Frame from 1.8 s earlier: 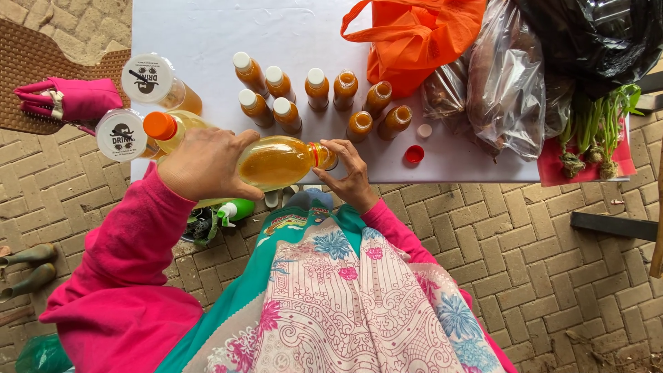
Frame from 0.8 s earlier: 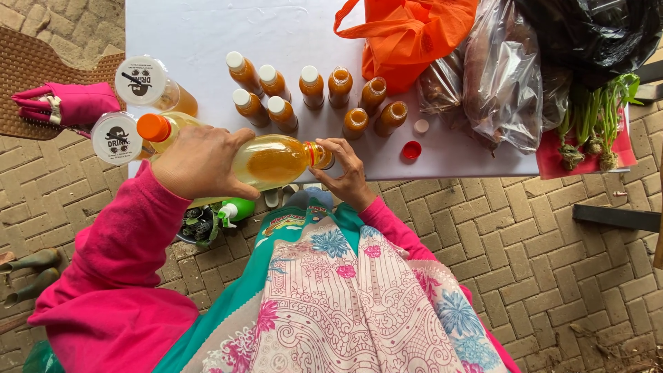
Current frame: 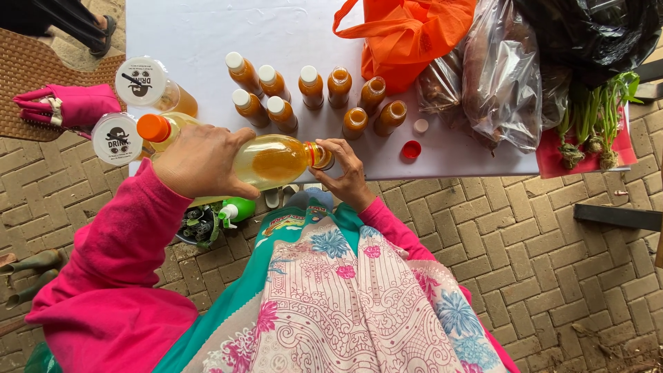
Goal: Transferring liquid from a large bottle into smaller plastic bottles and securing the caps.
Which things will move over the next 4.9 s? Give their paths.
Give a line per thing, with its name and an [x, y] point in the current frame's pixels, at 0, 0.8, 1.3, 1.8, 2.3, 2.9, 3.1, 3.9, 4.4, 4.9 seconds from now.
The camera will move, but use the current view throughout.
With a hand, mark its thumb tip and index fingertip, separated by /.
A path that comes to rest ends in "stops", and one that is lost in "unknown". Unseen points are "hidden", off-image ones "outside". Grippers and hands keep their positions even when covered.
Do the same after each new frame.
small plastic juice bottle: [323, 157] [325, 158] [324, 158] [325, 158] [324, 158] [320, 153] [318, 143] [311, 133] stops
left hand: [256, 197]/[249, 139] [256, 196]/[247, 141] [257, 195]/[246, 142] [256, 194]/[248, 140] [256, 195]/[249, 137] [268, 196]/[255, 140] [278, 186]/[246, 136] [279, 177]/[243, 149] [280, 180]/[246, 151] [290, 186]/[249, 151]
right hand: [311, 170]/[317, 142] [311, 171]/[318, 142] [310, 170]/[318, 143] [310, 170]/[317, 143] [310, 170]/[317, 143] [310, 165]/[319, 138] [311, 156]/[320, 129] [305, 148]/[321, 113] [397, 158]/[418, 146] [411, 162]/[422, 146]

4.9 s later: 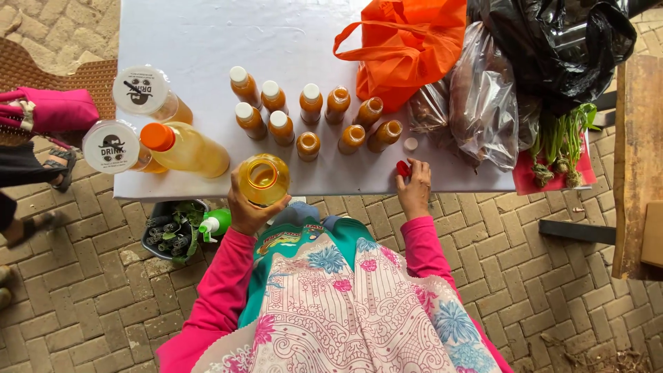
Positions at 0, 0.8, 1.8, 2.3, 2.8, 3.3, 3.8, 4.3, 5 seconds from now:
large clear plastic bottle with red neck ring: [262, 180] [290, 190] [273, 245] [278, 239] [283, 247] [276, 240] [277, 232] [277, 193] [229, 156]
red bottle cap: [403, 169] [340, 175] [301, 220] [310, 211] [313, 224] [297, 206] [308, 196] [292, 147] [183, 124]
left hand: [288, 196]/[250, 162] [305, 211]/[277, 168] [254, 264]/[296, 244] [254, 263]/[299, 240] [257, 249]/[299, 235] [262, 230]/[303, 220] [253, 238]/[300, 226] [267, 223]/[290, 184] [257, 188]/[232, 140]
right hand: [398, 175]/[408, 161] [337, 190]/[341, 161] [325, 228]/[295, 218] [320, 232]/[305, 194] [337, 241]/[305, 231] [326, 227]/[296, 211] [312, 213]/[319, 184] [326, 164]/[320, 120] [419, 135]/[415, 148]

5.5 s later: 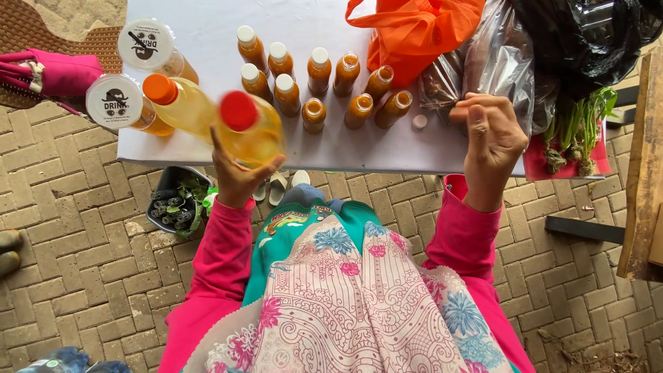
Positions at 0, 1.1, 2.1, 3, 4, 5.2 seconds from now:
large clear plastic bottle with red neck ring: [251, 135] [342, 188] [283, 148] [312, 209] outside outside
red bottle cap: [238, 110] [381, 179] [406, 166] [360, 180] hidden outside
small white bottle cap: [420, 121] [420, 121] [420, 121] [420, 121] [423, 118] [406, 88]
left hand: [281, 157]/[241, 113] [342, 218]/[335, 165] [298, 176]/[268, 135] [309, 228]/[321, 191] outside [233, 5]/[174, 6]
right hand: [471, 105]/[457, 116] [371, 189]/[373, 163] [398, 175]/[399, 148] [348, 194]/[354, 180] [418, 122]/[426, 105] [399, 92]/[406, 76]

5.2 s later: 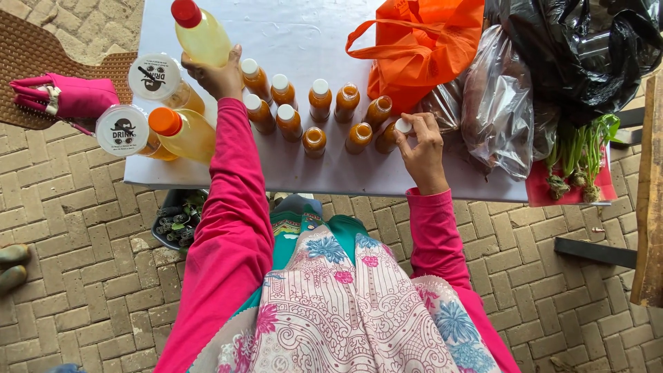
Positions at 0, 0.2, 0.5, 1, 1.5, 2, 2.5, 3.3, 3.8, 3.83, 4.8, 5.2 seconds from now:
large clear plastic bottle with red neck ring: [204, 41] [204, 43] [204, 42] [207, 63] stops
red bottle cap: [186, 11] [186, 14] [185, 13] [184, 29] stops
small plastic juice bottle: [392, 137] [392, 137] [392, 137] [392, 137] [393, 137] [392, 173] [371, 231] [324, 224] [331, 146] [331, 140] [313, 225] [319, 218]
small white bottle cap: [403, 125] [404, 126] [404, 125] [403, 126] [402, 130] [411, 171] [391, 240] hidden hidden hidden hidden hidden
left hand: [240, 47]/[186, 49] [240, 49]/[175, 52] [237, 52]/[178, 60] [287, 98]/[282, 92] [396, 175]/[377, 140] [413, 186]/[400, 150] [378, 267]/[386, 244] [311, 260]/[322, 246] [346, 159]/[331, 130] [348, 149]/[330, 122] [292, 247]/[308, 237] [295, 249]/[309, 232]
right hand: [396, 130]/[402, 115] [395, 131]/[403, 115] [396, 130]/[403, 115] [397, 132]/[401, 114] [388, 137]/[401, 119] [394, 185]/[405, 160] [370, 241]/[395, 227] [298, 228]/[319, 210] [326, 120]/[344, 130] [329, 115]/[346, 126] [281, 217]/[307, 197] [282, 209]/[304, 195]

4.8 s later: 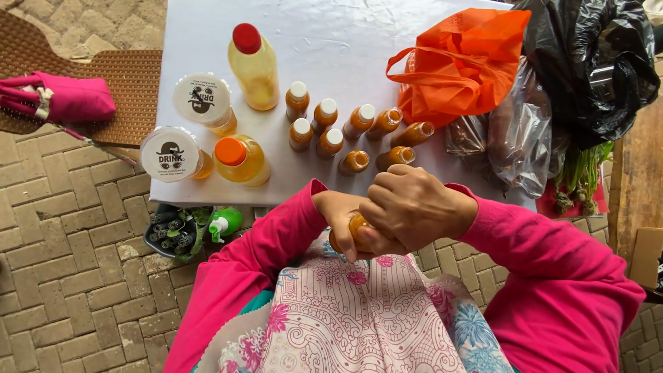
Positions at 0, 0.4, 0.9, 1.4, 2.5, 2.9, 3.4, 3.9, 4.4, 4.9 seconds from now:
small plastic juice bottle: [353, 232] [358, 227] [381, 168] [368, 160] [376, 196] [371, 225] [376, 259] [403, 241] [430, 190] [405, 189]
small white bottle cap: hidden hidden hidden [375, 143] hidden hidden hidden hidden [437, 182] [407, 182]
left hand: [350, 259]/[363, 248] [355, 261]/[367, 244] [402, 184]/[393, 156] [391, 185]/[386, 163] [383, 219]/[393, 191] [368, 252]/[378, 242] [360, 278]/[372, 277] [395, 272]/[410, 262] [448, 212]/[443, 188] [427, 207]/[414, 182]
right hand: [360, 235]/[384, 215] [359, 227]/[381, 213] [395, 150]/[412, 160] [466, 119]/[422, 127] [390, 177]/[390, 179] [382, 219]/[383, 209] [397, 281]/[423, 252] [422, 240]/[438, 228] [472, 158]/[467, 167] [414, 228]/[409, 236]

